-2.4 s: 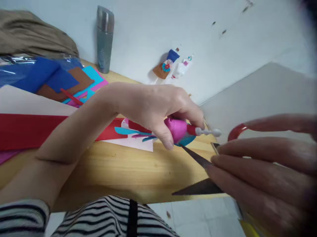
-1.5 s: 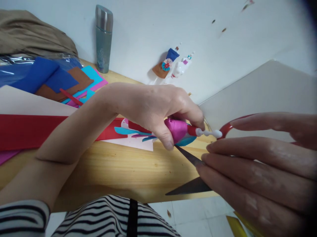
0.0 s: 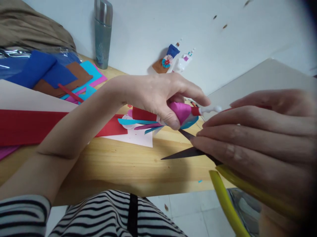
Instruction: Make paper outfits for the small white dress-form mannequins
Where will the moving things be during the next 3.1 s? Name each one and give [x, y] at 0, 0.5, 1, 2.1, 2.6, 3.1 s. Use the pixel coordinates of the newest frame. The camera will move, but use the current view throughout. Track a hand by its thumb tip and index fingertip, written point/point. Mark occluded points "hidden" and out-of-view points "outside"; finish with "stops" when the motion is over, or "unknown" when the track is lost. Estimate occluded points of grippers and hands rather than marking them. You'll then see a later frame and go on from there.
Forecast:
small mannequin in pink and turquoise paper dress with multicolored skirt: hidden [167, 111] [175, 107] [180, 108] stops
scissors with red and yellow handles: [211, 153] [217, 132] hidden [219, 111] stops
right hand: [208, 151]/[199, 145] [202, 138]/[195, 130] unknown

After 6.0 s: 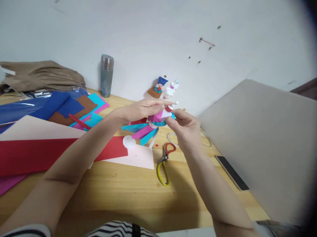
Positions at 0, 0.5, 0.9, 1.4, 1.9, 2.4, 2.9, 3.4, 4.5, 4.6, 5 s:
small mannequin in pink and turquoise paper dress with multicolored skirt: [156, 121] [154, 119] [152, 118] [150, 114] stops
left hand: [166, 105]/[174, 105] [165, 104]/[172, 108] [164, 101]/[170, 106] [158, 105]/[159, 104] [157, 105]/[158, 105] [159, 103]/[157, 104] [159, 98]/[151, 108] [153, 103]/[155, 106] [158, 100]/[154, 106] stops
right hand: [164, 117]/[164, 112] [160, 112]/[161, 111] [157, 109]/[158, 108] [160, 104]/[155, 109] [156, 103]/[155, 107] [157, 102]/[155, 106] [156, 101]/[156, 108] [158, 99]/[156, 108] [161, 101]/[157, 107] [160, 102]/[157, 107] [166, 101]/[157, 106]

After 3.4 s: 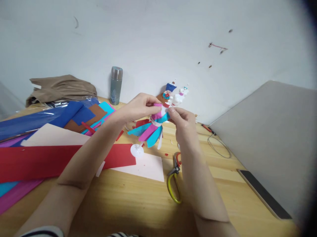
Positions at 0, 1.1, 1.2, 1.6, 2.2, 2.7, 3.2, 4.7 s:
left hand: [162, 112]/[164, 114] [166, 108]/[162, 115] [166, 108]/[162, 115] [168, 108]/[162, 115] [170, 108]/[164, 116] [164, 107]/[164, 109] [163, 109]/[162, 108] [159, 85]/[159, 97]
right hand: [166, 108]/[165, 116] [169, 110]/[165, 115] [169, 110]/[165, 115] [175, 110]/[165, 114] [178, 114]/[167, 115] [171, 114]/[169, 113] [170, 115]/[168, 113] [175, 102]/[172, 100]

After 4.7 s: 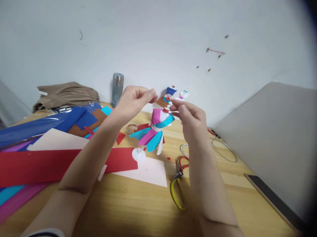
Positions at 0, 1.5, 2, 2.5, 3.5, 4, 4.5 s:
small mannequin in pink and turquoise paper dress with multicolored skirt: [158, 124] [166, 127] [169, 130] [170, 130] [169, 128] stops
right hand: [174, 106]/[171, 104] [179, 112]/[179, 107] [184, 115]/[186, 110] [183, 114]/[182, 108] [183, 113]/[183, 106] stops

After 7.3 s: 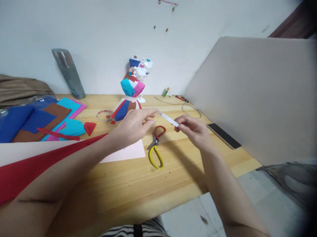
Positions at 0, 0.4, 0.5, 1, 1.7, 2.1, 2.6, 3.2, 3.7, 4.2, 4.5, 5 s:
scissors with red and yellow handles: [156, 143] [156, 143] [156, 143] [156, 143] [156, 143] [156, 143] [156, 143] [156, 143] [170, 142] [190, 142] [206, 150] [186, 155]
thin roll of white tape: [169, 120] [171, 126] [174, 128] [169, 132] [174, 132] [175, 133] [175, 135] [174, 129] [177, 131] [175, 121] stops
left hand: [154, 118]/[158, 117] [158, 121]/[163, 109] [160, 123]/[164, 112] [160, 128]/[155, 129] [163, 130]/[169, 118] [164, 128]/[167, 129] [164, 127]/[161, 132] [165, 127]/[163, 129] [167, 129]/[163, 131] [165, 122]/[164, 125] stops
right hand: [178, 125]/[176, 127] [183, 134]/[180, 134] [185, 137]/[180, 137] [179, 141]/[164, 135] [177, 143]/[174, 148] [175, 143]/[173, 147] [177, 142]/[174, 147] [164, 140]/[158, 135] unknown

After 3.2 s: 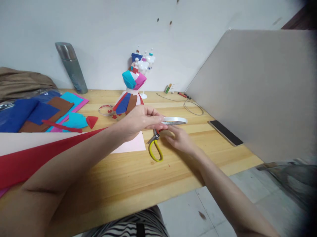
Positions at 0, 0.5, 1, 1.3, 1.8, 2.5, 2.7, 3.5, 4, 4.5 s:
scissors with red and yellow handles: [156, 138] [170, 136] [189, 135] [203, 140] [184, 145] [170, 137] [168, 136] [181, 144] [172, 141] [174, 140]
thin roll of white tape: [173, 121] [176, 123] [174, 112] [174, 113] [175, 113] [170, 114] [167, 116] [155, 130] stops
left hand: [164, 118]/[162, 120] [166, 120]/[162, 122] [164, 113]/[163, 116] [163, 113]/[163, 117] [164, 113]/[164, 117] [166, 123]/[162, 126] [165, 124]/[161, 128] [158, 134]/[156, 135] [161, 131]/[154, 131] [171, 121]/[161, 124]

